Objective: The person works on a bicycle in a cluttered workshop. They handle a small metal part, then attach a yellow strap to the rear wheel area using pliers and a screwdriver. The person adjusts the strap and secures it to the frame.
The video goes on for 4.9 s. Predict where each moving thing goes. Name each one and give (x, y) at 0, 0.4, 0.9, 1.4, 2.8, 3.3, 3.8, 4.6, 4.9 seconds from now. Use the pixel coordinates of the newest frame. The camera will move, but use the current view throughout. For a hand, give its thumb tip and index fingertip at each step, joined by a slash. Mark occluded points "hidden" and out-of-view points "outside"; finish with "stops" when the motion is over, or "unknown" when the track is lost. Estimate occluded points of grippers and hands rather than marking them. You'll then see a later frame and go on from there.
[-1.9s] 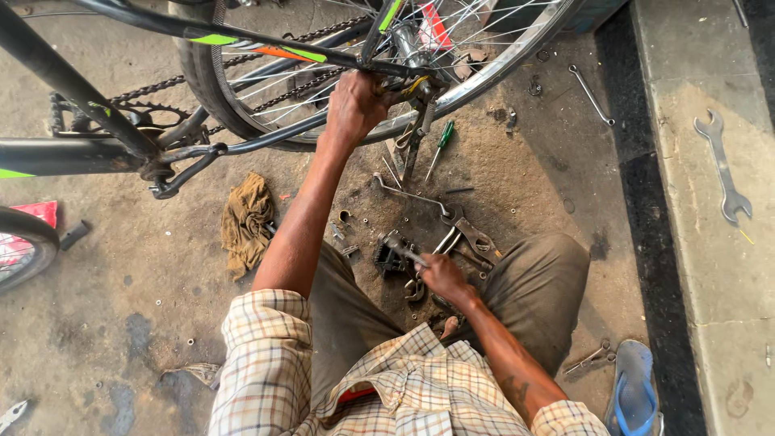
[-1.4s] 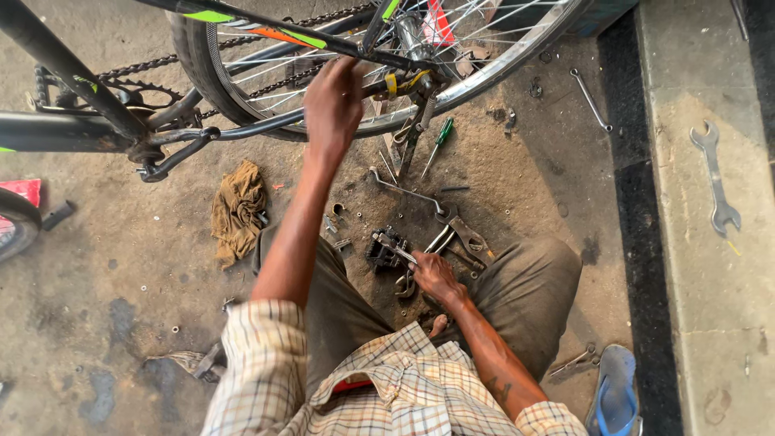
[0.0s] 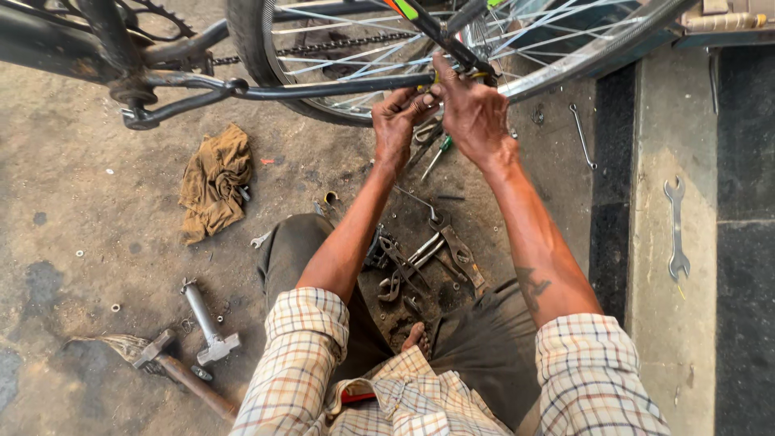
right hand: (445, 85)/(442, 54) (440, 85)/(433, 62) (437, 90)/(431, 63) (443, 85)/(435, 63) (365, 229)/(364, 225) (377, 255)/(373, 254) (376, 228)/(385, 223) (435, 127)/(438, 123) (433, 107)/(439, 102)

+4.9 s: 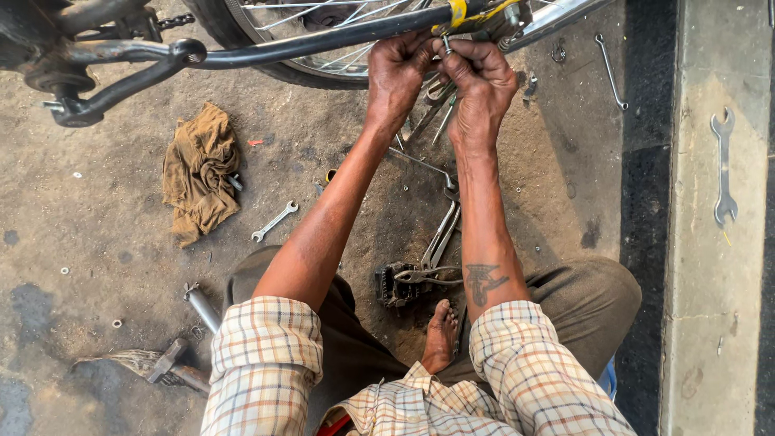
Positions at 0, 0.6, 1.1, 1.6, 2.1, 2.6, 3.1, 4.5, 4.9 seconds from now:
yellow strap clamp: (458, 12) (465, 11) (454, 13) (478, 7) (483, 3) outside outside (444, 19) (435, 16)
small silver bolt: (447, 45) (456, 41) (449, 38) (461, 31) (465, 30) (478, 20) hidden hidden hidden
left hand: (437, 43)/(439, 29) (434, 38)/(444, 26) (417, 29)/(430, 11) (446, 27)/(449, 13) (443, 20)/(453, 20) (464, 13)/(470, 18) (490, 3)/(497, 2) (438, 51)/(430, 43) (425, 47)/(415, 34)
right hand: (447, 53)/(454, 45) (458, 51)/(466, 44) (453, 47)/(460, 39) (467, 41)/(472, 35) (468, 31)/(474, 29) (484, 23)/(483, 31) (500, 20)/(498, 28) (439, 49)/(443, 47) (455, 28)/(449, 0)

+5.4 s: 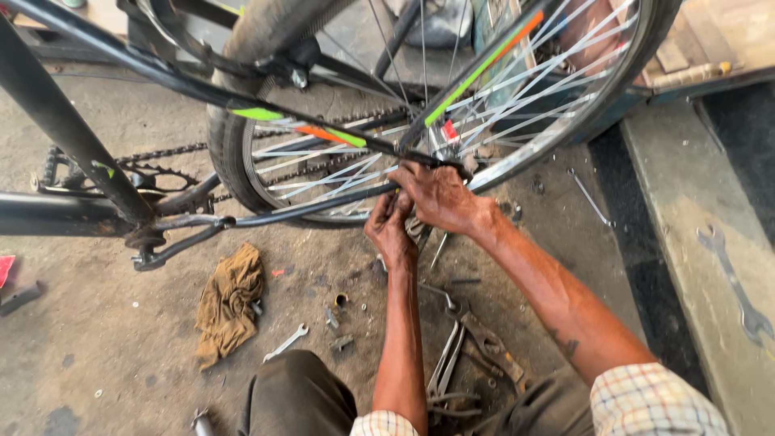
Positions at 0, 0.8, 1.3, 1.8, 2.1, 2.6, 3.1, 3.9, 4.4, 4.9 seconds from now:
yellow strap clamp: hidden hidden (397, 177) (421, 159) (418, 153) (403, 178) (395, 180) (387, 182) (386, 181) (392, 181)
left hand: (405, 197)/(401, 187) (393, 194)/(388, 182) (395, 188)/(392, 183) (406, 176)/(409, 170) (410, 168)/(406, 163) (398, 193)/(396, 193) (393, 195)/(388, 193) (387, 197)/(379, 190) (386, 195)/(378, 191) (395, 194)/(379, 177)
right hand: (414, 199)/(394, 172) (395, 195)/(384, 169) (400, 283)/(404, 277) (399, 285)/(394, 275) (412, 215)/(404, 209) (410, 189)/(408, 195) (401, 181)/(397, 181) (394, 185)/(387, 175) (405, 183)/(398, 185) (425, 190)/(401, 171)

